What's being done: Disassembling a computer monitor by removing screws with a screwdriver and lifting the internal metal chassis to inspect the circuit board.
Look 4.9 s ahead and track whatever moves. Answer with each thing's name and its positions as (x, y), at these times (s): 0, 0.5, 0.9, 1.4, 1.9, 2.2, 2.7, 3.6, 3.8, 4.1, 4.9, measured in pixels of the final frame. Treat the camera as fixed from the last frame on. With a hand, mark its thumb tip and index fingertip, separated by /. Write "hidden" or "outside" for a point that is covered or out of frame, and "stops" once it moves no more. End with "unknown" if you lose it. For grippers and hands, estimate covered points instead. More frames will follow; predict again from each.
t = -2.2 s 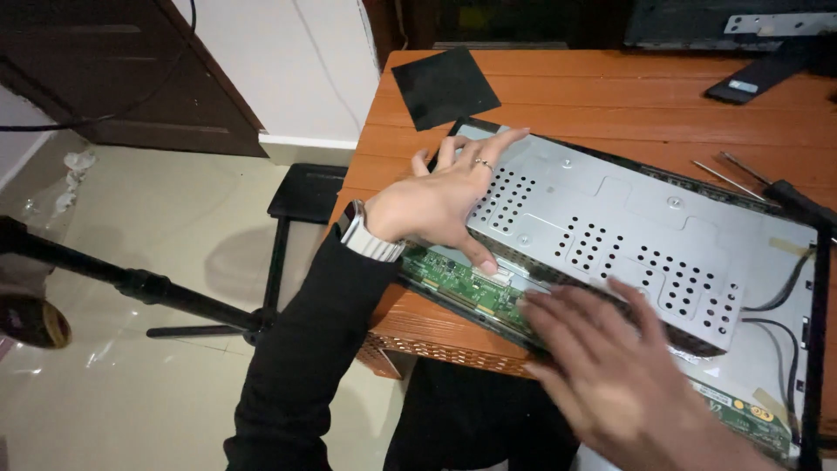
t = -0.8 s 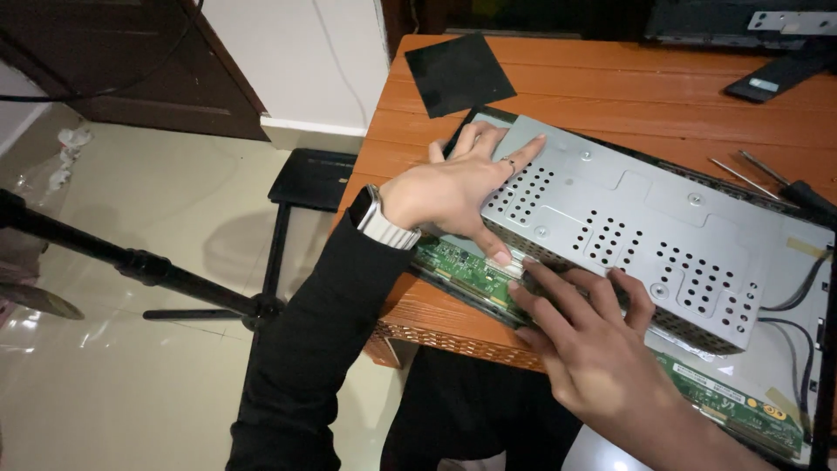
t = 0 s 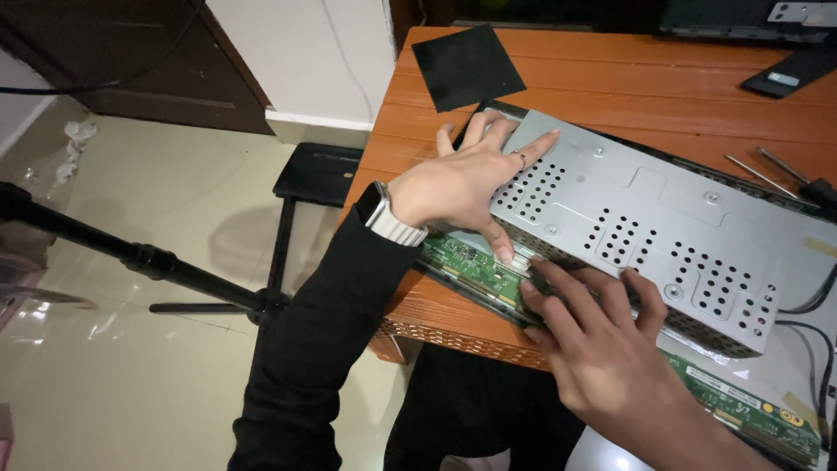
left hand: (508, 267)/(557, 131) (515, 260)/(559, 130) (514, 268)/(558, 131) (513, 266)/(560, 131) (509, 268)/(559, 135) (513, 265)/(554, 135) (493, 274)/(507, 244) (488, 295)/(506, 253) (479, 319)/(506, 253) (483, 313)/(504, 258) (486, 310)/(504, 257)
right hand: (535, 336)/(533, 303) (533, 338)/(527, 292) (532, 342)/(527, 292) (535, 339)/(527, 291) (537, 335)/(527, 290) (537, 334)/(525, 290) (538, 338)/(534, 281) (538, 336)/(534, 283) (536, 338)/(534, 285) (536, 335)/(532, 283) (531, 336)/(525, 305)

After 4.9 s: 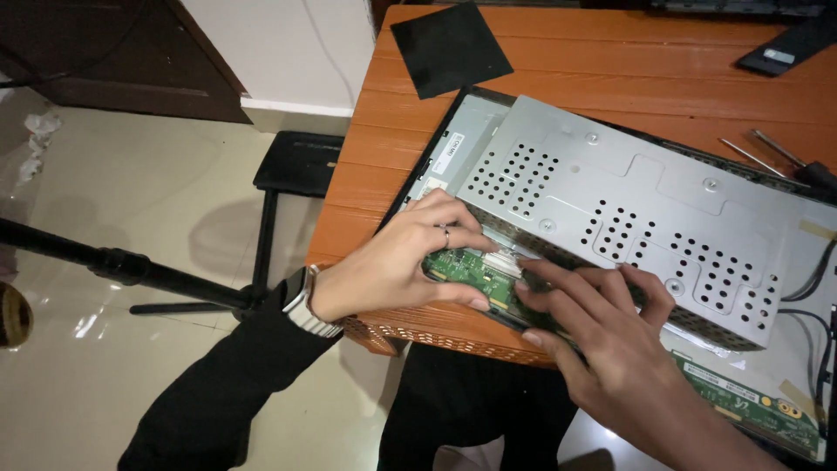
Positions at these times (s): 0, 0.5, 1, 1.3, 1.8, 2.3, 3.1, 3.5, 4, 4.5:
perforated silver metal chassis: (630, 217) (630, 217) (630, 217) (630, 217) (630, 217) (630, 217) (641, 215) (643, 217) (674, 237) (691, 244)
left hand: (482, 312)/(499, 255) (483, 312)/(501, 258) (480, 321)/(499, 257) (480, 268)/(497, 234) (394, 227)/(401, 179) (443, 218)/(403, 112) (515, 254)/(564, 61) (524, 240)/(570, 58) (555, 255)/(591, 67) (581, 263)/(595, 71)
right hand: (529, 336)/(522, 303) (531, 333)/(521, 304) (533, 340)/(522, 304) (536, 352)/(534, 282) (762, 295)/(772, 267) (789, 249)/(794, 178) (761, 367)/outside (752, 363)/outside (799, 389)/outside (821, 388)/outside

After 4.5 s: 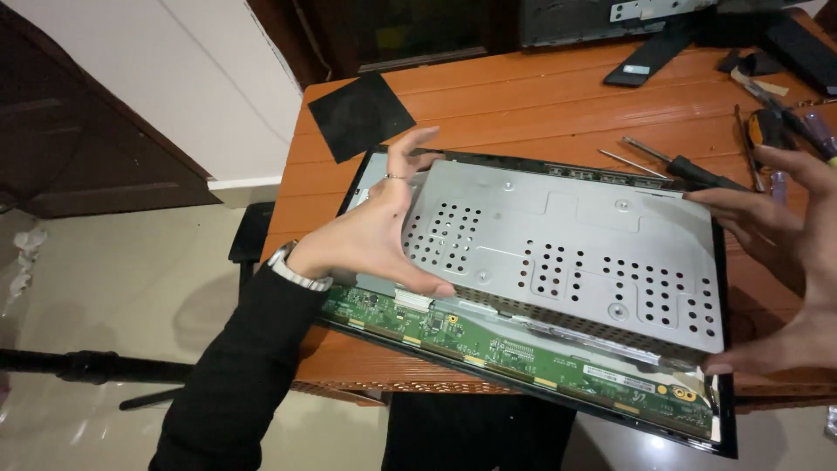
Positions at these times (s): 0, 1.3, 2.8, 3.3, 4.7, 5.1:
perforated silver metal chassis: (558, 254) (555, 256) (554, 253) (541, 253) (544, 257) (549, 260)
left hand: (451, 291)/(432, 127) (447, 300)/(438, 146) (448, 291)/(445, 154) (434, 305)/(438, 144) (432, 302)/(428, 154) (433, 312)/(434, 164)
right hand: (706, 364)/(751, 154) (692, 378)/(731, 170) (692, 368)/(707, 168) (743, 365)/(738, 166) (679, 372)/(707, 175) (683, 376)/(709, 173)

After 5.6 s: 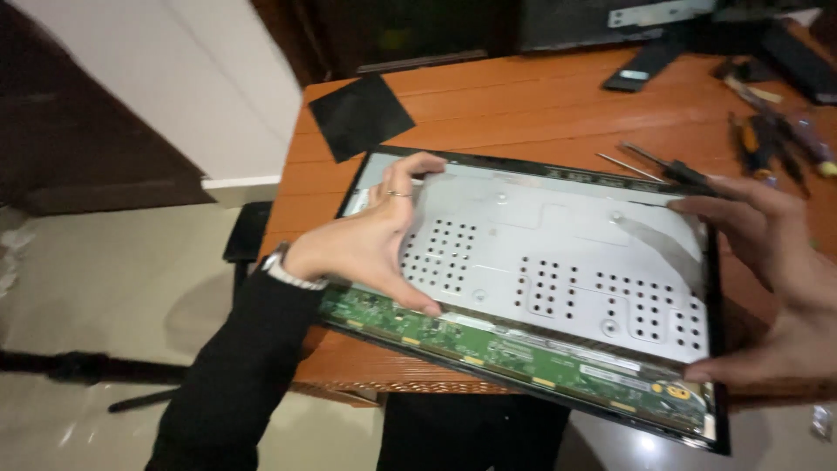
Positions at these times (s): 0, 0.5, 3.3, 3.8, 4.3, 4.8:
right hand: (694, 384)/(720, 187) (727, 379)/(727, 181) (700, 374)/(690, 201) (701, 399)/(723, 184) (700, 385)/(704, 186) (697, 394)/(712, 190)

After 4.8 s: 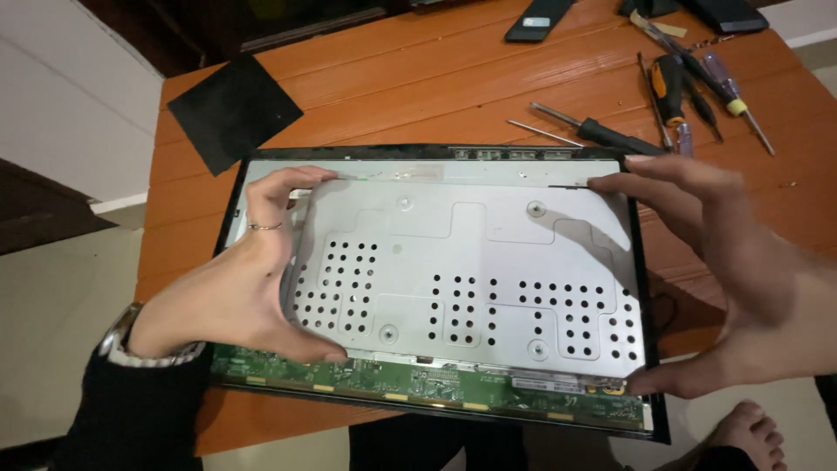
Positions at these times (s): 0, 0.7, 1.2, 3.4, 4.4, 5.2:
perforated silver metal chassis: (466, 275) (467, 275) (464, 271) (477, 277) (465, 273) (463, 302)
black-framed monitor panel with green circuit board: (438, 283) (438, 283) (438, 283) (438, 283) (438, 303) (451, 321)
left hand: (338, 359)/(312, 181) (340, 360)/(312, 180) (339, 358)/(300, 183) (314, 335)/(303, 182) (311, 338)/(304, 171) (307, 278)/(320, 164)
right hand: (641, 390)/(633, 167) (636, 393)/(635, 168) (635, 383)/(636, 171) (656, 356)/(596, 154) (654, 400)/(637, 194) outside/(648, 306)

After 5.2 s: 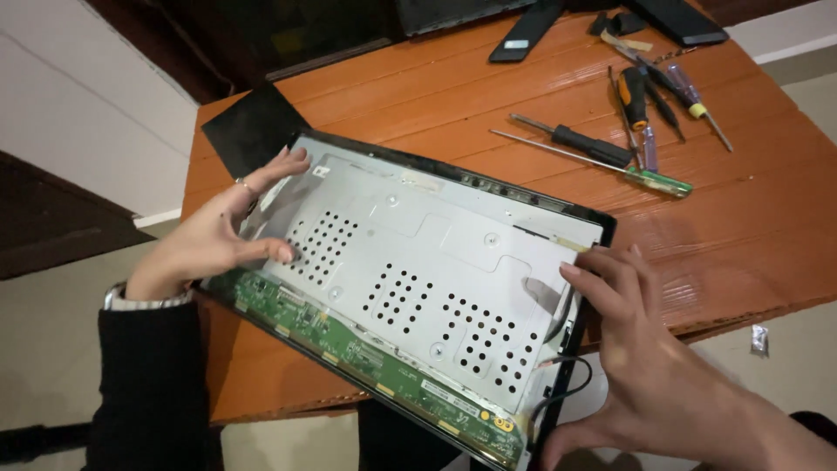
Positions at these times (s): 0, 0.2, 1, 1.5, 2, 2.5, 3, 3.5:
black-framed monitor panel with green circuit board: (405, 288) (407, 286) (397, 288) (396, 274) stops
left hand: (290, 256)/(305, 164) (292, 252)/(300, 163) (294, 258)/(306, 177) (293, 258)/(299, 172) (425, 401)/(460, 278) (461, 413)/(533, 319) (452, 379)/(533, 324) (431, 258)/(425, 163)
right hand: (543, 467)/(567, 266) (565, 456)/(571, 261) (522, 424)/(533, 247) (594, 372)/(553, 318) (548, 438)/(561, 305) (548, 431)/(576, 304) (556, 439)/(581, 300) (621, 328)/(656, 209)

